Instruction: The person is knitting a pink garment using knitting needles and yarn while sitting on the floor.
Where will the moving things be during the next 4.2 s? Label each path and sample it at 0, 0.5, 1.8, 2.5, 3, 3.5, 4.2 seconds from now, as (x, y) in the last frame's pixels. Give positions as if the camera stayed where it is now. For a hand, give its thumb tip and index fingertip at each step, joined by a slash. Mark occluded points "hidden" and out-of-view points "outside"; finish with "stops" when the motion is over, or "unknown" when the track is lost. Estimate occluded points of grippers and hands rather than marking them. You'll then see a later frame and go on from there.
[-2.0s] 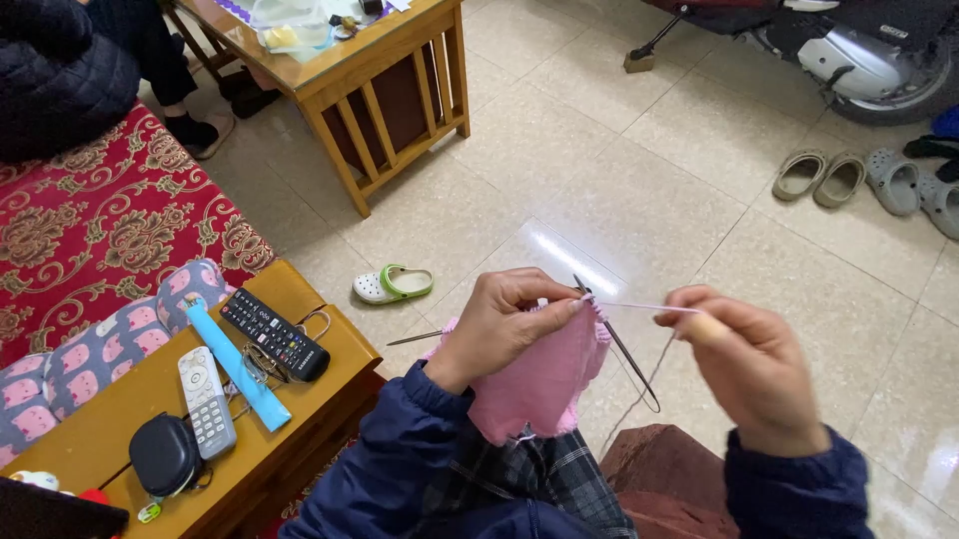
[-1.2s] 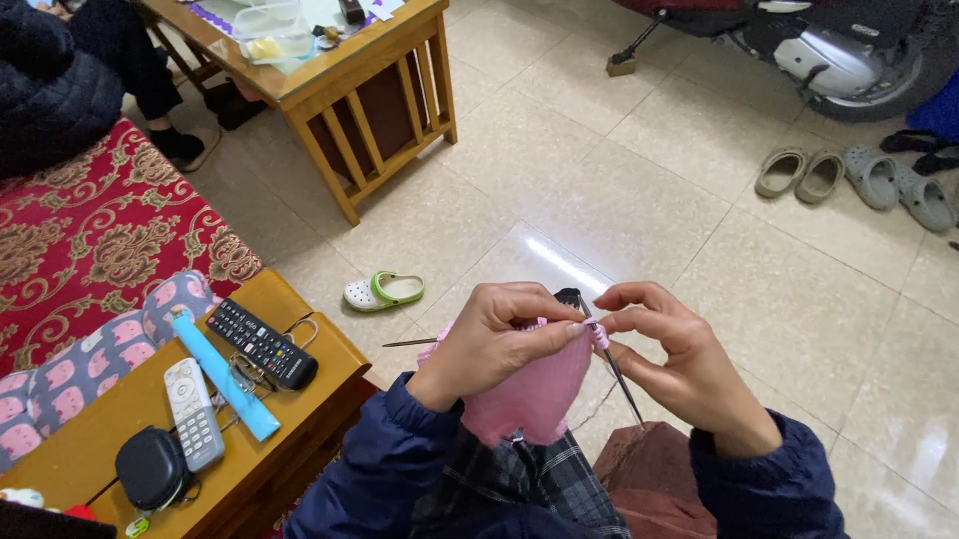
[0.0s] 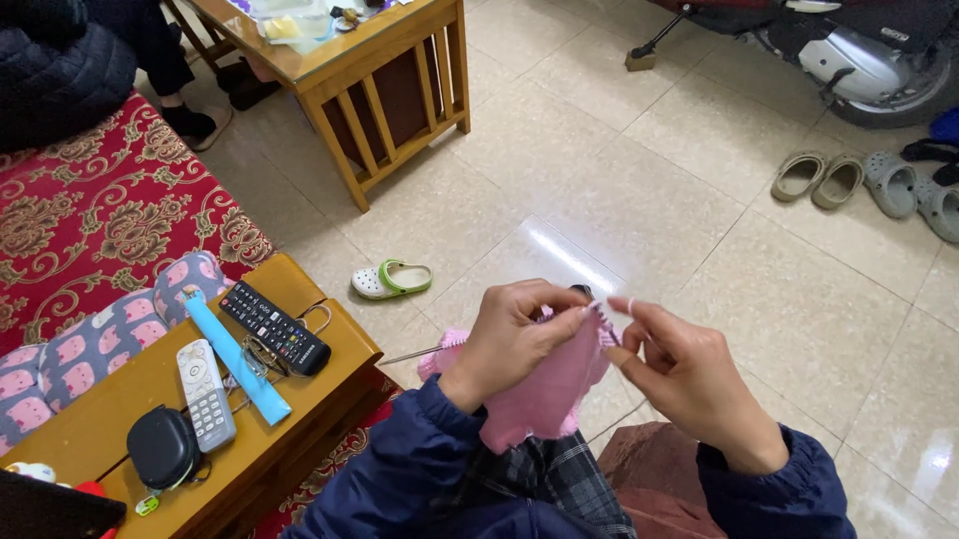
pink knitted garment: (542, 386) (550, 383) (516, 426) (531, 400) (545, 409) (545, 395) (541, 411)
metal knitting needle: (450, 347) (452, 352) (430, 366) (536, 311) (462, 353) (562, 308) (453, 354)
metal knitting needle: (613, 335) (617, 318) (578, 364) (600, 324) (600, 349) (607, 326) (590, 348)
left hand: (587, 311)/(594, 306) (592, 310)/(602, 302) (559, 358)/(573, 340) (558, 320)/(572, 303) (587, 331)/(594, 318) (567, 310)/(580, 306) (574, 341)/(587, 321)
right hand: (610, 353)/(606, 307) (642, 341)/(621, 310) (564, 373)/(568, 307) (617, 337)/(595, 301) (593, 356)/(603, 284) (622, 340)/(594, 299) (581, 357)/(585, 289)

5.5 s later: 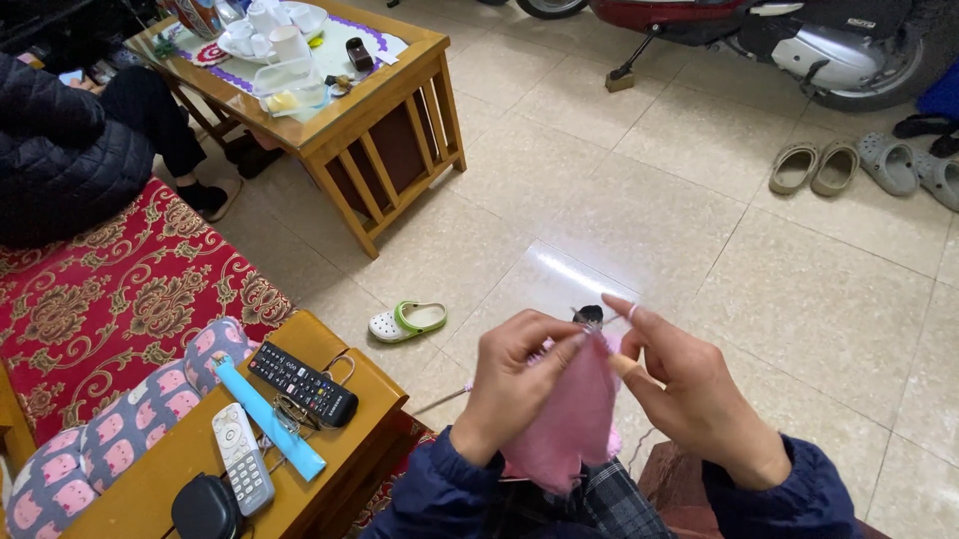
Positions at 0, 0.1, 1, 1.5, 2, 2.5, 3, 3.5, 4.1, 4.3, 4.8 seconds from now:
pink knitted garment: (566, 421) (567, 427) (557, 412) (567, 429) (561, 420) (549, 408) (550, 404) (547, 403) (560, 421) (564, 398) (560, 396)
metal knitting needle: (468, 389) (477, 385) (562, 331) (478, 384) (461, 408) (561, 323) (452, 387) (442, 395) (458, 405) (569, 310) (462, 367)
metal knitting needle: (608, 350) (612, 362) (605, 338) (611, 368) (604, 344) (597, 337) (595, 330) (595, 311) (588, 351) (594, 342) (601, 339)
left hand: (580, 343)/(588, 330) (590, 358)/(603, 337) (570, 335)/(576, 327) (599, 363)/(612, 347) (584, 346)/(594, 336) (563, 329)/(568, 322) (557, 322)/(564, 306) (565, 326)/(575, 313) (593, 331)/(600, 327) (578, 310)/(578, 293) (566, 316)/(574, 299)
right hand: (614, 366)/(604, 309) (609, 383)/(602, 300) (634, 358)/(596, 331) (602, 395)/(584, 319) (620, 355)/(598, 320) (618, 357)/(594, 319) (610, 352)/(592, 316) (616, 333)/(589, 296) (588, 358)/(580, 309) (604, 365)/(602, 303) (616, 358)/(593, 320)

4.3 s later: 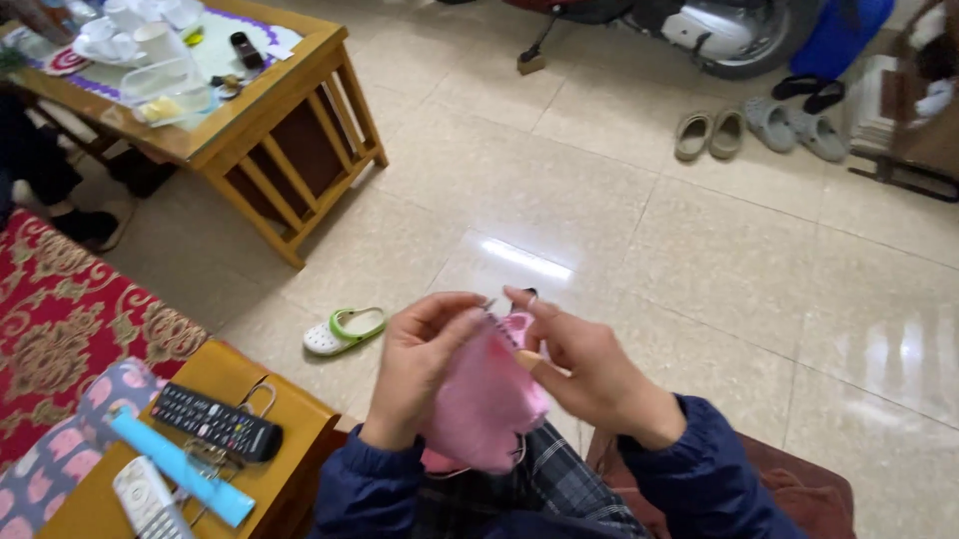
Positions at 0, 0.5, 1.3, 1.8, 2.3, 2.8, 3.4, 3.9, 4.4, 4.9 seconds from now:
pink knitted garment: (485, 400) (483, 396) (478, 400) (478, 403) (493, 395) (468, 408) (465, 399) (464, 393) (475, 395) (467, 398)
metal knitting needle: (479, 310) (376, 386) (367, 416) (373, 397) (426, 361) (346, 400) (453, 324) (351, 415) (357, 405) (445, 317)
metal knitting needle: (509, 337) (518, 331) (512, 329) (518, 333) (522, 324) (487, 334) (502, 316) (486, 318) (502, 329) (489, 329)
left hand: (488, 309)/(487, 290) (478, 315)/(483, 298) (479, 320)/(479, 310) (470, 323)/(479, 311) (461, 352)/(466, 335) (466, 341)/(472, 328) (456, 331)/(466, 322) (453, 320)/(456, 307) stops
right hand: (522, 358)/(511, 298) (535, 348)/(509, 314) (538, 345)/(501, 307) (529, 347)/(508, 324) (554, 293)/(550, 329) (485, 311)/(491, 344) (520, 332)/(509, 272) (502, 332)/(491, 283) (518, 340)/(493, 309) (531, 345)/(481, 322)

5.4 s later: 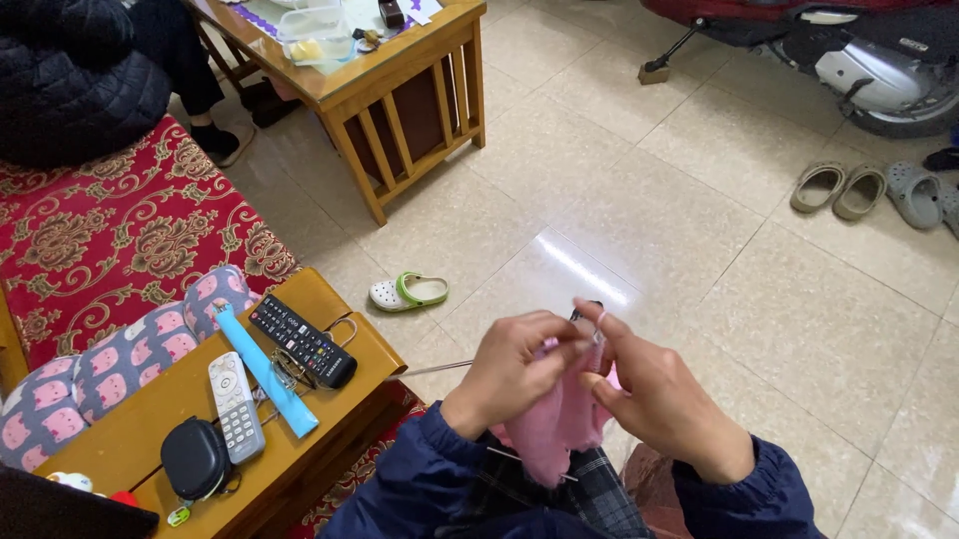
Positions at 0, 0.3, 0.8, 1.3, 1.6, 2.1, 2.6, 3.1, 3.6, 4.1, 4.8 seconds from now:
pink knitted garment: (556, 412) (559, 392) (556, 384) (559, 388) (557, 373) (560, 397) (557, 388) (560, 387) (564, 383) (557, 377) (572, 397)
metal knitting needle: (468, 364) (447, 382) (560, 303) (451, 366) (552, 304) (465, 355) (445, 380) (462, 366) (567, 309) (563, 302) (576, 334)
metal knitting needle: (596, 362) (602, 333) (599, 329) (603, 333) (591, 292) (596, 342) (594, 323) (591, 327) (603, 323) (591, 323) (599, 388)
left hand: (584, 348)/(591, 341) (565, 316)/(575, 314) (562, 310)/(567, 302) (557, 308)/(566, 300) (562, 301)/(573, 290) (583, 334)/(588, 321) (573, 320)/(581, 312) (576, 329)/(580, 317) (569, 312)/(578, 309) (561, 305)/(571, 302) (569, 340)/(573, 328)
right hand: (589, 382)/(579, 303) (626, 349)/(595, 305) (623, 353)/(591, 309) (623, 341)/(593, 300) (628, 317)/(588, 287) (593, 359)/(589, 277) (608, 334)/(580, 295) (599, 350)/(591, 289) (629, 336)/(594, 291) (621, 347)/(586, 312) (681, 335)/(674, 329)

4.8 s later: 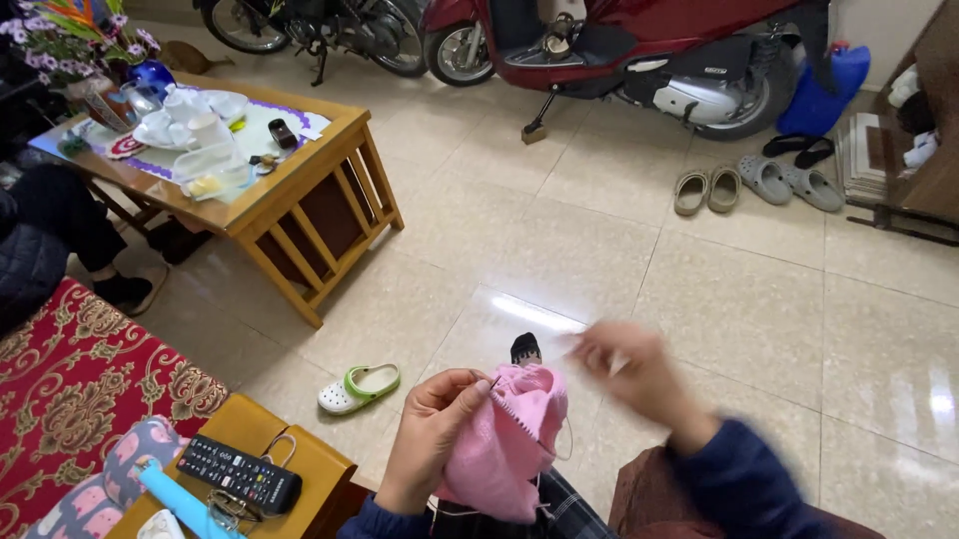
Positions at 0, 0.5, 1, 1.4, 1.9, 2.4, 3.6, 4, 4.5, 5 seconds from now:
pink knitted garment: (502, 443) (501, 452) (506, 424) (518, 441) (529, 465) (529, 466) (529, 463) (520, 444) stops
metal knitting needle: (490, 383) (473, 380) (487, 332) (510, 354) (529, 367) (423, 446) (435, 431) (507, 357) (497, 350) (419, 446)
metal knitting needle: (523, 427) (515, 435) (528, 393) (547, 412) (548, 399) (550, 394) (551, 384) (543, 371) (534, 362) (547, 370)
left hand: (485, 391)/(487, 379) (468, 383)/(468, 375) (488, 330)/(487, 328) (507, 348)/(501, 345) (524, 372)/(522, 364) (528, 379)/(535, 373) (538, 384)/(542, 373) (509, 361)/(517, 353) (500, 356)/(504, 351) (503, 361)/(509, 348)

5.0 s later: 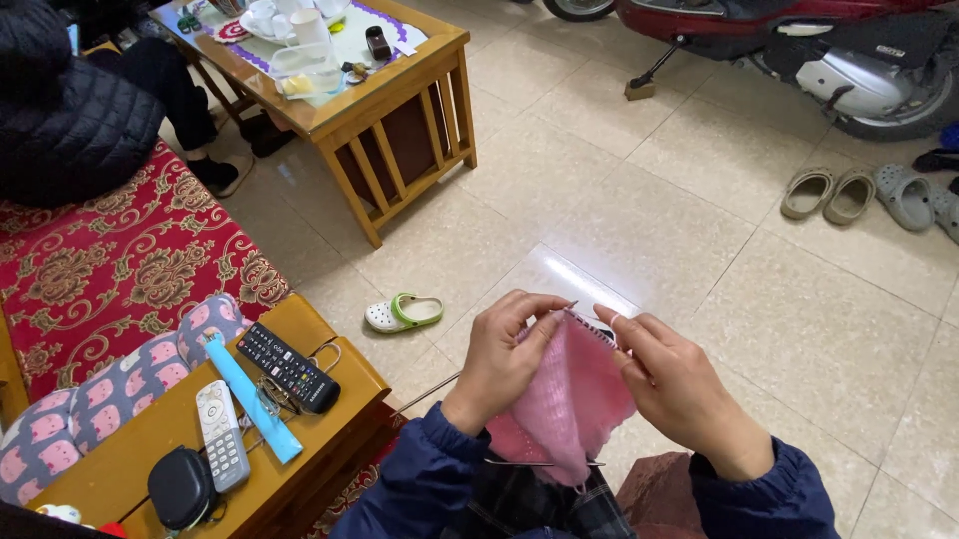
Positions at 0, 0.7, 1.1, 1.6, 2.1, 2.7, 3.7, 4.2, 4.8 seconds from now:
pink knitted garment: (560, 400) (557, 399) (560, 399) (559, 398) (559, 414) (555, 400) (559, 406) (561, 424) (562, 411)
metal knitting needle: (457, 376) (564, 309) (461, 373) (563, 309) (471, 378) (563, 311) (445, 390) (478, 366) (452, 389)
metal knitting needle: (604, 337) (601, 332) (604, 333) (593, 329) (602, 351) (593, 331) (609, 322) (605, 370) (607, 329)
left hand: (561, 315)/(571, 304) (570, 317)/(572, 311) (565, 316)/(574, 304) (562, 317)/(568, 309) (579, 335)/(584, 314) (562, 319)/(569, 315) (575, 332)/(587, 317) (594, 359)/(603, 343) (585, 339)/(596, 329)
right hand: (628, 354)/(598, 309) (615, 352)/(597, 317) (619, 356)/(605, 304) (633, 358)/(590, 323) (599, 376)/(602, 299) (633, 363)/(589, 325) (625, 348)/(603, 303) (601, 376)/(598, 294) (619, 347)/(594, 303)

